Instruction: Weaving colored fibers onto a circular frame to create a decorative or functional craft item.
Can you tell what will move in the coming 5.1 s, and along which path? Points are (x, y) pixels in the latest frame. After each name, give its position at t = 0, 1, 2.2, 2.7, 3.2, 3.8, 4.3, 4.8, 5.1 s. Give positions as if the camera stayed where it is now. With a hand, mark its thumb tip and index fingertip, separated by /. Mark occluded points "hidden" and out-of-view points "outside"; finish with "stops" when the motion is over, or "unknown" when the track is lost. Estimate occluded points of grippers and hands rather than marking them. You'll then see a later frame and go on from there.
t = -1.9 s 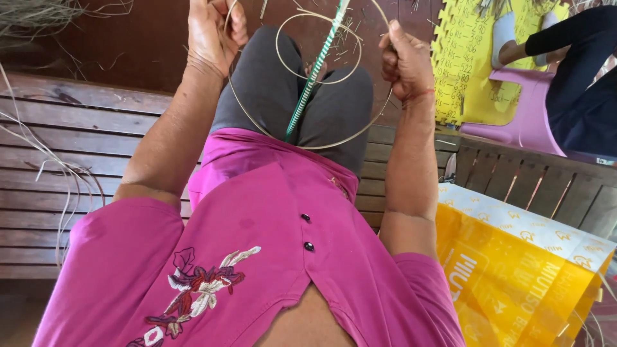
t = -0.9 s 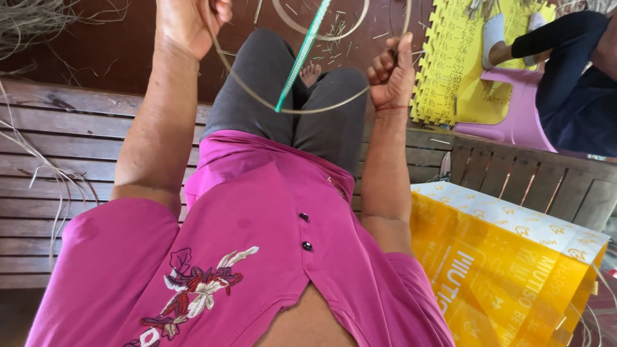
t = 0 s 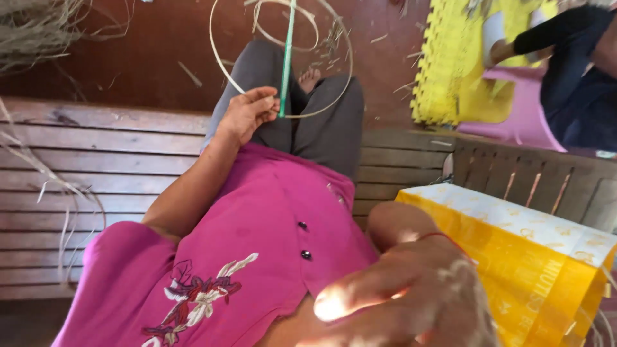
circular hoop frame with green-wrapped crossbar: (288, 48) (315, 53) (323, 62) (316, 63) (316, 63) (330, 49) (373, 62) (393, 78) (384, 79)
left hand: (272, 102)/(274, 94) (292, 109)/(292, 96) (291, 97)/(295, 93) (287, 101)/(294, 95) (289, 101)/(296, 96) (289, 105)/(295, 92) (304, 116)/(312, 101) (247, 90)/(240, 69) (264, 110)/(249, 77)
right hand: (360, 112)/(348, 71) (332, 111)/(338, 103) (339, 108)/(339, 103) (336, 109)/(337, 104) (336, 109)/(337, 105) (362, 102)/(386, 94) (331, 130)/(325, 118) (355, 124)/(347, 116) (357, 122)/(347, 114)

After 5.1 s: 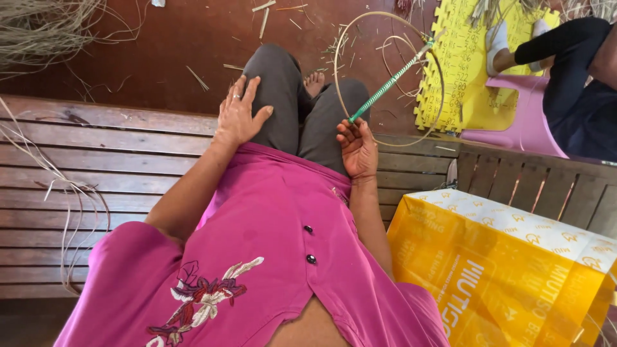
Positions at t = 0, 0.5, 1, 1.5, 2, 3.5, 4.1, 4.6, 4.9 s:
circular hoop frame with green-wrapped crossbar: (390, 82) (376, 78) outside outside outside hidden hidden hidden outside
left hand: (271, 112)/(258, 80) (239, 48)/(236, 33) outside (144, 173)/(138, 178) outside outside outside outside outside
right hand: (364, 124)/(354, 116) (381, 109)/(371, 106) outside outside outside outside unknown

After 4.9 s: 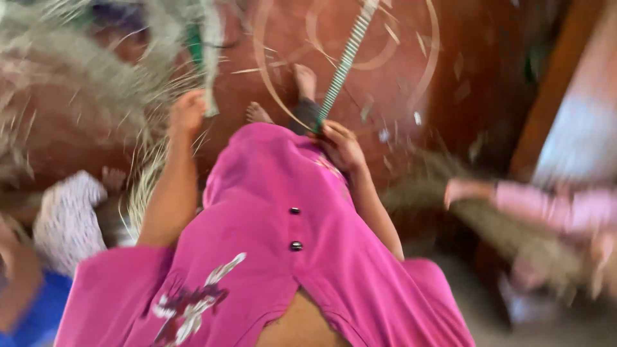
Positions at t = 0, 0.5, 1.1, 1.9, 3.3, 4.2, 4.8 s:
circular hoop frame with green-wrapped crossbar: (347, 58) outside outside outside hidden hidden hidden
left hand: (204, 101)/(202, 92) (210, 173)/(215, 171) (249, 154)/(249, 152) (56, 44)/(72, 48) outside unknown
right hand: (325, 128)/(321, 122) (346, 76)/(340, 71) (354, 27)/(347, 24) outside unknown

